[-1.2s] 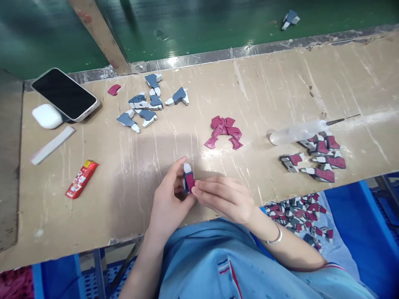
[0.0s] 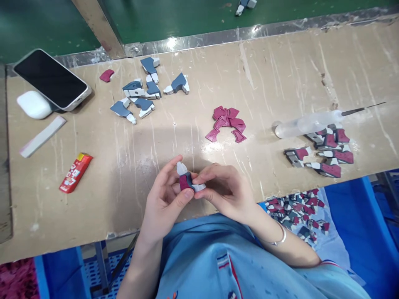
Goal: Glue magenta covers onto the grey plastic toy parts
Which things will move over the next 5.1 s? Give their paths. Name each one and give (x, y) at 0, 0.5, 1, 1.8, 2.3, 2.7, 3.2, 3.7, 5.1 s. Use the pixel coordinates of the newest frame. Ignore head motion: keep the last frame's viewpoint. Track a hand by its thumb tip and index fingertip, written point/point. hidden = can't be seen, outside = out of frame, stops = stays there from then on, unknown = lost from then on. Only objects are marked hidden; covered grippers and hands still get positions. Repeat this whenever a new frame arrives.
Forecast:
clear glue bottle: (305, 125) (305, 125) (305, 125) (305, 125) (305, 125) (305, 125) (311, 122) (260, 151) (239, 197)
grey plastic toy part: (188, 180) (189, 182) (189, 180) (199, 180) (271, 156) (300, 149) (312, 151) stops
grey plastic toy part: (178, 84) (178, 84) (178, 84) (178, 84) (178, 84) (179, 81) (170, 96) (177, 171) (189, 176)
magenta cover: (184, 183) (186, 185) (186, 182) (197, 189) (268, 161) (301, 152) (308, 152) (317, 152) (317, 152)
left hand: (194, 187)/(184, 159) (193, 188)/(188, 156) (196, 186)/(191, 159) (193, 185)/(196, 178) (175, 170)/(176, 158) (185, 99)/(176, 79) (175, 100)/(171, 100) (185, 178)/(166, 165) (194, 187)/(186, 152)
right hand: (191, 195)/(194, 183) (192, 200)/(198, 191) (191, 197)/(197, 191) (197, 187)/(199, 180) (276, 153)/(267, 140) (316, 143)/(319, 130) (347, 119)/(277, 131) (275, 146)/(233, 151) (222, 211)/(217, 177)

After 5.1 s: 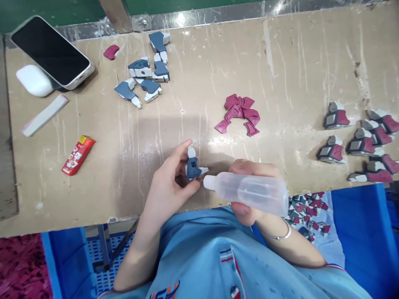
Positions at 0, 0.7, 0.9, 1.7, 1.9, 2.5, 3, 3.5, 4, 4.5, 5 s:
clear glue bottle: (249, 192) (262, 193) (266, 188) (253, 175) (257, 176) (336, 123) (340, 119) stops
grey plastic toy part: (194, 167) (193, 166) (193, 166) (194, 167) (194, 166) (192, 170) (190, 172) (193, 166) (194, 165) (195, 164) (201, 171)
magenta cover: (251, 129) (251, 129) (251, 129) (251, 129) (251, 129) (251, 129) (248, 126) (215, 167) (201, 164) (198, 165) (210, 174)
left hand: (198, 179)/(192, 142) (198, 176)/(192, 142) (200, 175)/(192, 142) (199, 175)/(193, 143) (199, 174)/(192, 143) (194, 171)/(186, 146) (193, 172)/(185, 148) (201, 172)/(192, 142) (201, 174)/(191, 143) (196, 174)/(193, 145) (217, 187)/(201, 147)
right hand: (230, 205)/(227, 169) (239, 204)/(239, 172) (246, 199)/(245, 167) (232, 187)/(238, 156) (230, 189)/(238, 159) (379, 125)/(280, 135) (242, 126)/(249, 130) (222, 170)/(209, 163) (209, 178)/(198, 175) (204, 180)/(195, 177) (213, 189)/(206, 188)

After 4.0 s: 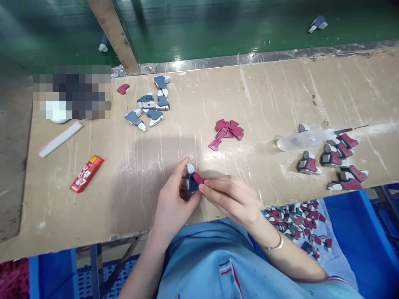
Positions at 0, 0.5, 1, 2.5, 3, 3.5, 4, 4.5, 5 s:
grey plastic toy part: (192, 179) (193, 179) (199, 185) (198, 182) (198, 181) (197, 181) (196, 180) stops
magenta cover: (198, 179) (196, 179) (206, 187) (200, 186) (193, 184) (193, 182) stops
left hand: (199, 187)/(189, 160) (195, 188)/(191, 161) (213, 199)/(198, 164) (204, 198)/(194, 160) (205, 186)/(193, 159) (197, 183)/(184, 177) (203, 182)/(189, 181) (206, 185)/(190, 181) (205, 184)/(189, 181)
right hand: (206, 190)/(197, 188) (202, 193)/(194, 190) (209, 200)/(203, 199) (207, 194)/(195, 186) (204, 195)/(201, 184) (203, 191)/(205, 187) (201, 192)/(202, 192) (200, 193)/(200, 195) (199, 192)/(199, 195)

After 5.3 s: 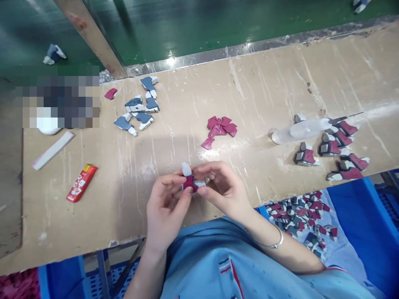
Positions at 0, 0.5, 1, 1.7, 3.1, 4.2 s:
grey plastic toy part: (191, 180) (190, 184) (193, 181) (194, 185) (233, 166) (244, 167)
grey plastic toy part: (360, 5) (360, 5) (360, 5) (360, 5) (360, 5) outside
magenta cover: (190, 184) (194, 189) (192, 189) (196, 192) (234, 168) (246, 169)
left hand: (191, 184)/(182, 183) (189, 193)/(171, 196) (192, 186)/(188, 185) (202, 189)/(182, 188) (199, 70)/(198, 63) (174, 21)/(172, 22)
right hand: (191, 190)/(192, 175) (187, 189)/(180, 165) (196, 188)/(189, 179) (191, 188)/(185, 181) (236, 177)/(226, 158) (246, 178)/(249, 174)

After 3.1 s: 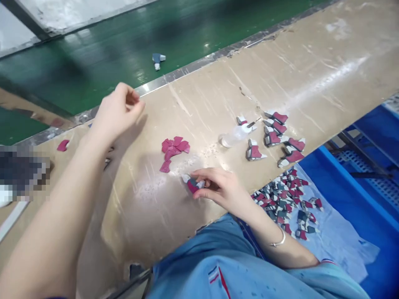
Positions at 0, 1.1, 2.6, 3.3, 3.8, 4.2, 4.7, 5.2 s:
clear glue bottle: (234, 136) (234, 136) (184, 196) (182, 204) (183, 213) (185, 222) (181, 221) (181, 212)
grey plastic toy part: (193, 184) (204, 181) (246, 157) stops
grey plastic toy part: (158, 60) (104, 74) (143, 220) stops
magenta cover: (193, 186) (206, 183) (247, 157) stops
left hand: (140, 106)/(137, 101) (109, 71)/(108, 72) (160, 220)/(147, 194) (160, 220)/(147, 194) (159, 222)/(148, 194) (157, 219)/(145, 195) stops
right hand: (190, 199)/(186, 177) (203, 194)/(209, 187) (172, 207)/(181, 188) (174, 220)/(178, 196) (176, 231)/(175, 204) (175, 236)/(176, 205) (171, 243)/(173, 205) (170, 228)/(174, 200)

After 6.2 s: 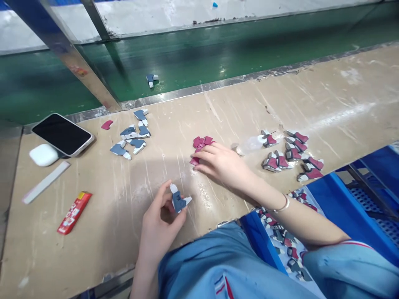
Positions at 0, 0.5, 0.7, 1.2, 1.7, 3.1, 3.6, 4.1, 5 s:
grey plastic toy part: (179, 201) (181, 199) (179, 198) (179, 197) (176, 199) (179, 207) (187, 203) (188, 200) (188, 206)
magenta cover: (195, 161) (192, 183) (178, 201) (178, 199) (177, 203) (176, 210) (182, 212) (186, 208) (189, 217)
left hand: (181, 205)/(173, 181) (183, 207)/(176, 180) (181, 211)/(176, 180) (181, 210)/(176, 181) (186, 206)/(171, 185) (184, 214)/(172, 187) (188, 211)/(178, 196) (185, 204)/(182, 199) (204, 210)/(202, 209)
right hand: (195, 165)/(193, 162) (197, 192)/(193, 193) (192, 210)/(185, 212) (190, 209)/(182, 207) (191, 210)/(182, 209) (183, 222)/(192, 214) (184, 213)/(181, 196) (184, 207)/(180, 199) (182, 207)/(196, 215)

